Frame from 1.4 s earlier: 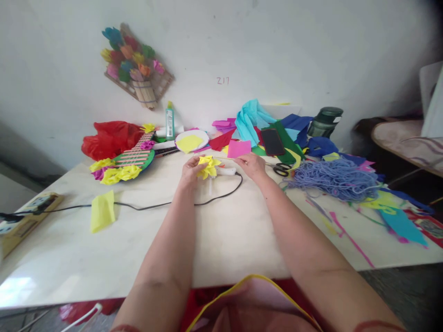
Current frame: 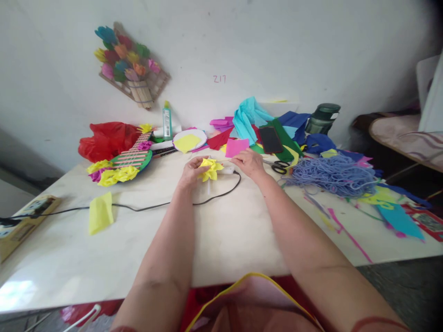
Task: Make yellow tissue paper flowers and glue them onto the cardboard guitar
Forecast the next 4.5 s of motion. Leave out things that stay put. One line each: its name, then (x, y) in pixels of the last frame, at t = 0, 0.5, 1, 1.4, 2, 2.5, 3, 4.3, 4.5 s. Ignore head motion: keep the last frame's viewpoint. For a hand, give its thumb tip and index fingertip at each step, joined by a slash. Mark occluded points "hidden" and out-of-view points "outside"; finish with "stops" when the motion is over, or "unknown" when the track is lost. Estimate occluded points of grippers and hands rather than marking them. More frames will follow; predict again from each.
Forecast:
left hand: (211, 167)/(208, 158) (212, 168)/(209, 158) (211, 168)/(208, 158) (211, 167)/(207, 157) (211, 168)/(208, 158) (211, 167)/(207, 156) (211, 168)/(207, 157) (205, 161)/(198, 157) (208, 161)/(201, 153)
right hand: (230, 159)/(233, 161) (230, 160)/(234, 163) (230, 159)/(235, 163) (228, 160)/(228, 160) (225, 163)/(221, 161) (225, 163)/(224, 165) (225, 163)/(225, 165) (229, 157)/(233, 162) (226, 157)/(235, 164)

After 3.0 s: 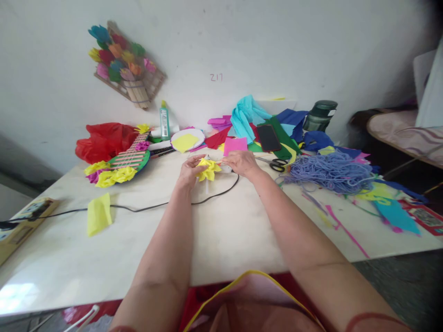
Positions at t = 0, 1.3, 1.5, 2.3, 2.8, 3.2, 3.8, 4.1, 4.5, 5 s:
yellow tissue paper flower: (208, 169) (203, 164) (206, 163) (219, 168) (222, 171) (221, 172) (220, 170) (213, 165) stops
thin wooden stick: (219, 161) (228, 154) (228, 152) (223, 148) (224, 148) (222, 150) (222, 149) (221, 150) (222, 150) (223, 154)
left hand: (209, 167)/(205, 156) (203, 160)/(195, 157) (205, 161)/(198, 153) (215, 167)/(211, 154) (218, 169)/(215, 162) (215, 164)/(214, 162) (218, 170)/(214, 161) (210, 167)/(206, 156) stops
right hand: (223, 162)/(223, 164) (226, 156)/(231, 161) (224, 156)/(233, 163) (223, 157)/(226, 161) (224, 156)/(227, 161) (221, 157)/(227, 162) (222, 157)/(227, 162) (223, 151)/(223, 157) (224, 154)/(225, 161) (222, 156)/(221, 160)

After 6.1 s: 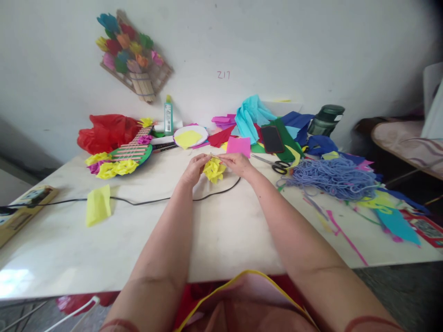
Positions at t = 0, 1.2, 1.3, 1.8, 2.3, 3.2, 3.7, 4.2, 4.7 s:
right hand: (220, 160)/(213, 156) (218, 162)/(210, 157) (217, 161)/(211, 158) (217, 161)/(215, 163) (217, 160)/(212, 162) (217, 160)/(213, 163) (219, 162)/(215, 162) (219, 162)/(213, 163) (219, 163)/(216, 166)

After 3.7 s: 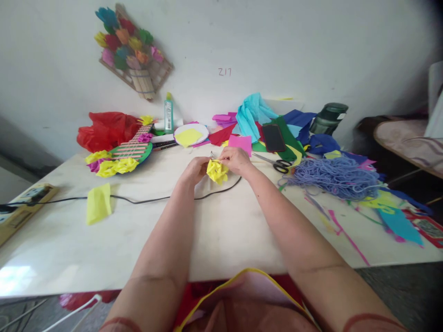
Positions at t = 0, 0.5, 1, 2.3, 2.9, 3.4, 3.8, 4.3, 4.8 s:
yellow tissue paper flower: (217, 171) (217, 171) (219, 171) (220, 169) (220, 165) (220, 165) (220, 164) (219, 164) (216, 161)
thin wooden stick: (219, 160) (220, 160) (221, 160) (226, 159) (227, 155) (260, 152) (261, 150) (260, 148) (221, 151)
left hand: (213, 160)/(213, 161) (214, 161)/(213, 164) (216, 163)/(214, 166) (217, 160)/(214, 164) (222, 165)/(217, 150) (222, 164)/(216, 151) (221, 164)/(220, 155) (219, 162)/(216, 157) (218, 161)/(214, 153)
right hand: (220, 160)/(216, 160) (220, 160)/(214, 162) (220, 161)/(217, 164) (223, 160)/(220, 162) (225, 155)/(223, 159) (225, 154)/(224, 159) (224, 154)/(223, 159) (223, 154)/(222, 158) (223, 151)/(221, 153)

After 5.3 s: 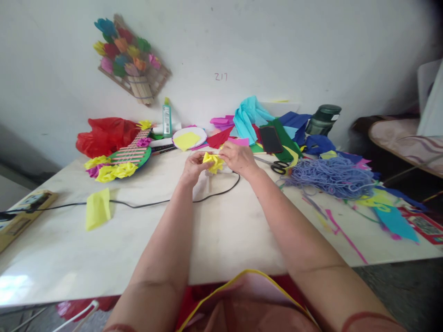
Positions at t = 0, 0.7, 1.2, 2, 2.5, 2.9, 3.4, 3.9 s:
yellow tissue paper flower: (213, 163) (212, 163) (210, 163) (207, 161) stops
white hot glue gun: hidden hidden (220, 169) (220, 169) (220, 169) (220, 169) (213, 170) (234, 150)
thin wooden stick: (217, 154) (216, 155) (218, 156) (223, 154) (238, 160) (262, 174) stops
left hand: (215, 164)/(211, 155) (214, 164)/(210, 156) (212, 163)/(209, 155) (208, 161)/(204, 154) (206, 160)/(202, 152) stops
right hand: (219, 155)/(219, 155) (220, 155)/(221, 158) (222, 156)/(223, 155) (227, 153)/(230, 155) (241, 159)/(243, 161) (233, 161)/(233, 157) (218, 172)/(218, 165) (235, 161)/(236, 159)

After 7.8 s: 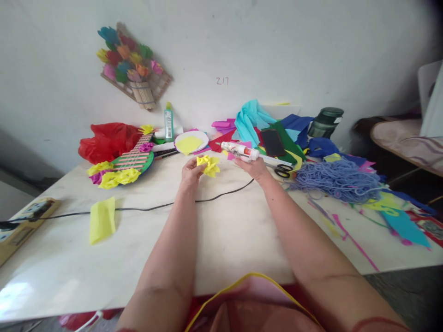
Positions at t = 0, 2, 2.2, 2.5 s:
white hot glue gun: (239, 150) (220, 170) stops
left hand: (207, 165)/(202, 157) (198, 161)/(194, 156) (200, 161)/(197, 156) (207, 164)/(202, 156)

